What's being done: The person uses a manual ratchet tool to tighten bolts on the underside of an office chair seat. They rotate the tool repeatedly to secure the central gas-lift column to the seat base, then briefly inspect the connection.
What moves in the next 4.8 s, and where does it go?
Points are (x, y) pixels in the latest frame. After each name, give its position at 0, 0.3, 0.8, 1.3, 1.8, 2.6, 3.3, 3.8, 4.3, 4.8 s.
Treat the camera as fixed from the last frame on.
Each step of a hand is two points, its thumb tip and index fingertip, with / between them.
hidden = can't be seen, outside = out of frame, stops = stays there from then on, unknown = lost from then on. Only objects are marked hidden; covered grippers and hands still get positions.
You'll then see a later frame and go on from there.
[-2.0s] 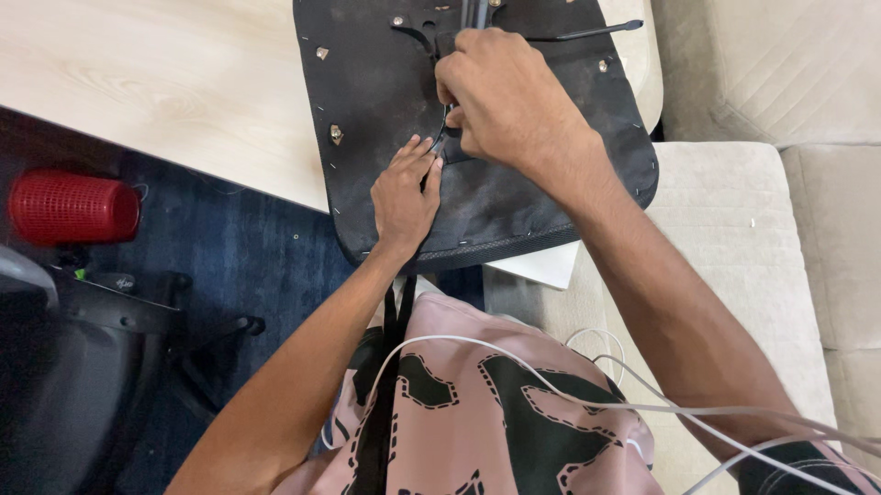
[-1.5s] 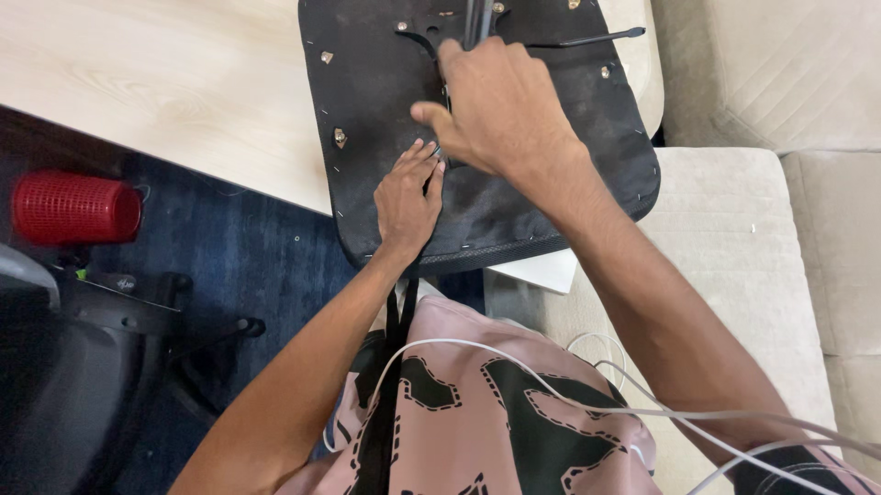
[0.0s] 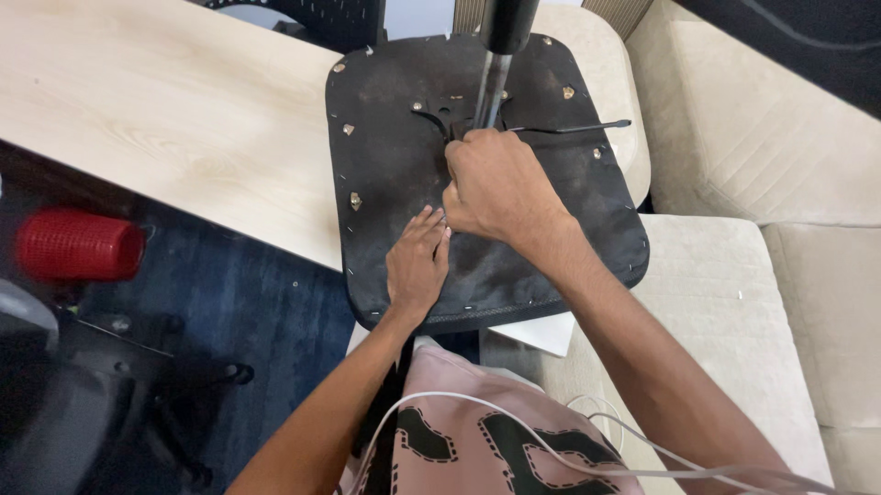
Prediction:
black-handled screwdriver: hidden (459, 163) (461, 157) (456, 186) (459, 189) (463, 193) hidden hidden hidden hidden
right hand: (464, 182)/(475, 175) (469, 176)/(467, 158) (457, 168)/(486, 163) (451, 203)/(452, 181) (454, 208)/(458, 175) (467, 191)/(467, 171) (431, 184)/(469, 184) (452, 211)/(448, 180) (442, 214)/(447, 207) (439, 194)/(473, 189)

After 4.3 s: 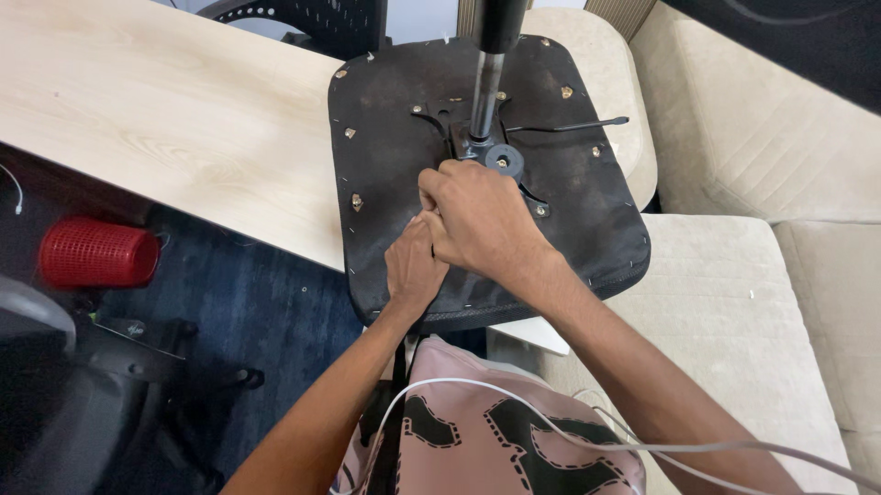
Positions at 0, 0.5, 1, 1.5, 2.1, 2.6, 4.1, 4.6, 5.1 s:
black-handled screwdriver: hidden hidden (469, 193) (465, 193) (462, 181) (454, 205) (457, 204) (458, 185) (460, 168)
right hand: (438, 217)/(443, 210) (435, 198)/(468, 192) (480, 212)/(462, 185) (464, 193)/(488, 184) (449, 195)/(480, 188) (473, 218)/(455, 199) (471, 215)/(457, 195) (459, 209)/(462, 189) (453, 191)/(485, 189)

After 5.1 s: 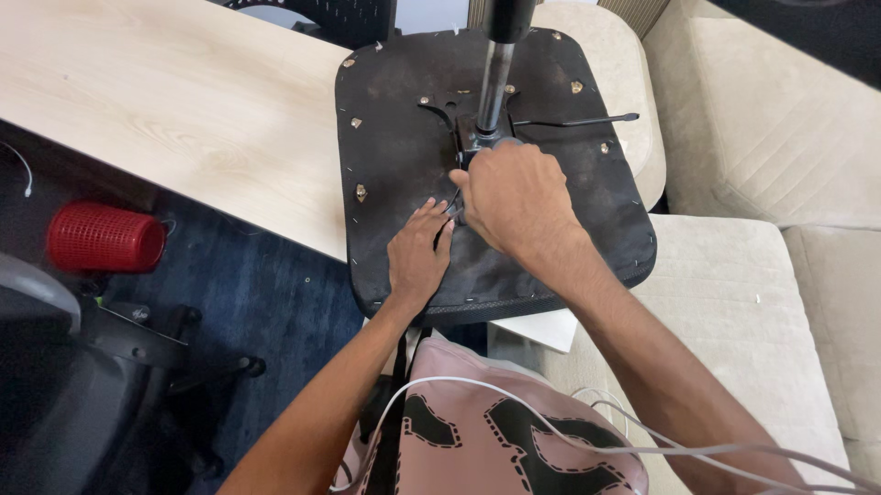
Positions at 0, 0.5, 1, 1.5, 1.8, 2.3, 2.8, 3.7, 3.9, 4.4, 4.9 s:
black-handled screwdriver: (465, 161) (460, 204) (464, 190) hidden hidden hidden hidden (460, 197) (454, 202) hidden hidden
right hand: (457, 184)/(490, 183) (473, 212)/(464, 193) (472, 197)/(472, 178) (453, 181)/(479, 166) (470, 194)/(470, 168) (453, 190)/(475, 171) (467, 200)/(468, 177) (471, 201)/(463, 181) (461, 207)/(454, 188) (462, 204)/(464, 184) (435, 192)/(466, 180)

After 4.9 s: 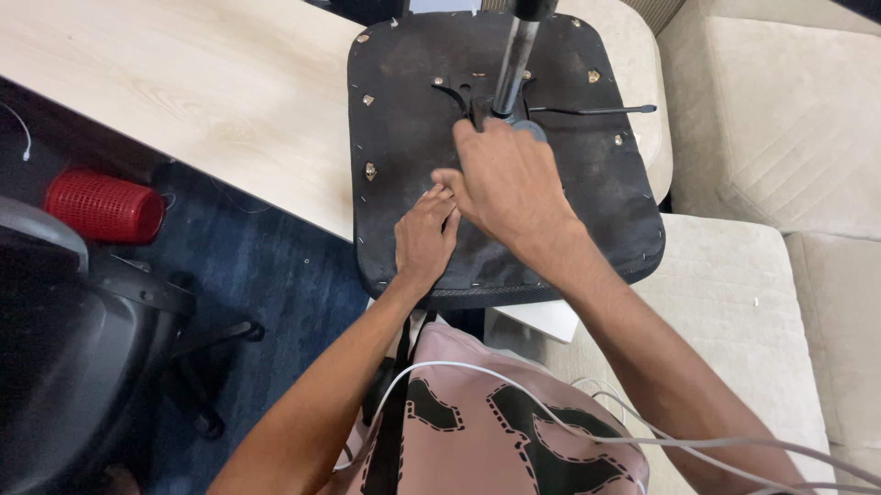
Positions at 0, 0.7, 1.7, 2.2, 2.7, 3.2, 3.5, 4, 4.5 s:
right hand: (448, 171)/(481, 161) (483, 186)/(479, 178) (471, 186)/(483, 170) (474, 188)/(481, 170) (485, 189)/(486, 178) (471, 184)/(480, 171) (473, 184)/(482, 174) (488, 172)/(494, 165) (480, 184)/(491, 171)

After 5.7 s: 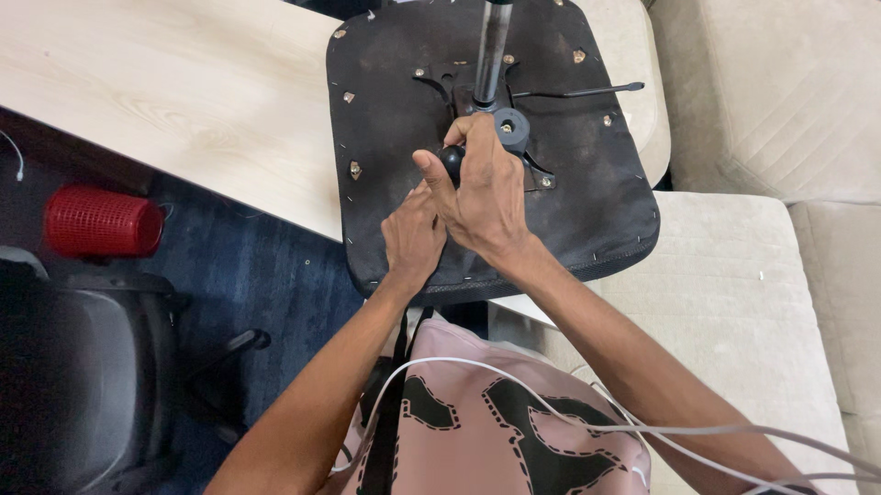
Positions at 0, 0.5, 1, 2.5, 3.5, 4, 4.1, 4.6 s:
black-handled screwdriver: (450, 162) (443, 148) (432, 160) (462, 133) (445, 141) (457, 134) (462, 137) (472, 128)
left hand: (444, 205)/(444, 195) (444, 203)/(443, 194) (450, 190)/(442, 195) (463, 173)/(456, 184) (464, 162)/(457, 153) (470, 162)/(453, 145) (474, 162)/(453, 140) (473, 157)/(463, 135)
right hand: (417, 153)/(458, 139) (414, 156)/(423, 131) (425, 155)/(403, 147) (467, 118)/(442, 93) (453, 116)/(424, 106) (443, 104)/(441, 85) (447, 100)/(446, 79) (484, 111)/(455, 94)

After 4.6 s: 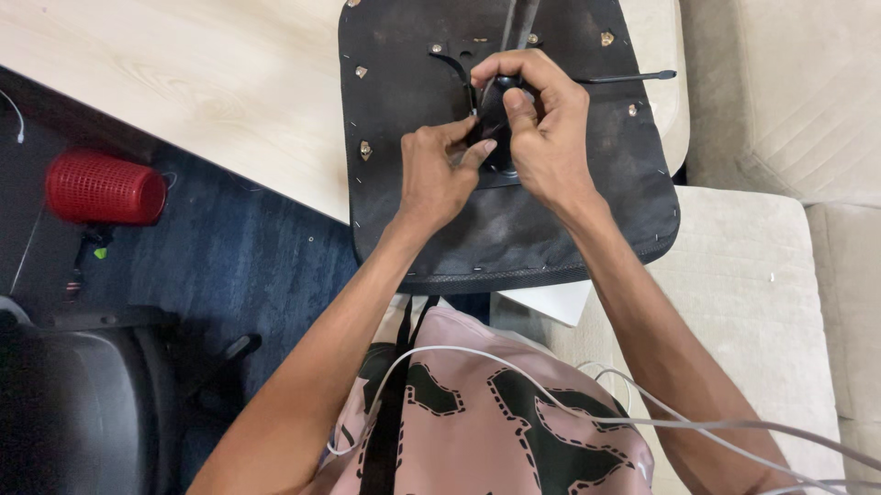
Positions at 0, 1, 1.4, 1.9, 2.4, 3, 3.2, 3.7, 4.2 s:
black-handled screwdriver: (494, 110) (488, 120) (482, 118) (485, 117) (480, 111) (473, 119) (471, 122) (471, 122) (479, 118)
left hand: (493, 142)/(483, 117) (475, 157)/(474, 127) (469, 181)/(463, 153) (463, 200)/(454, 174) stops
right hand: (510, 93)/(480, 72) (471, 109)/(470, 83) (483, 95)/(462, 83) (471, 103)/(469, 71) (460, 130)/(471, 78) (452, 148)/(476, 80) (448, 154)/(471, 82) (457, 156)/(473, 82) (447, 154)/(485, 73)

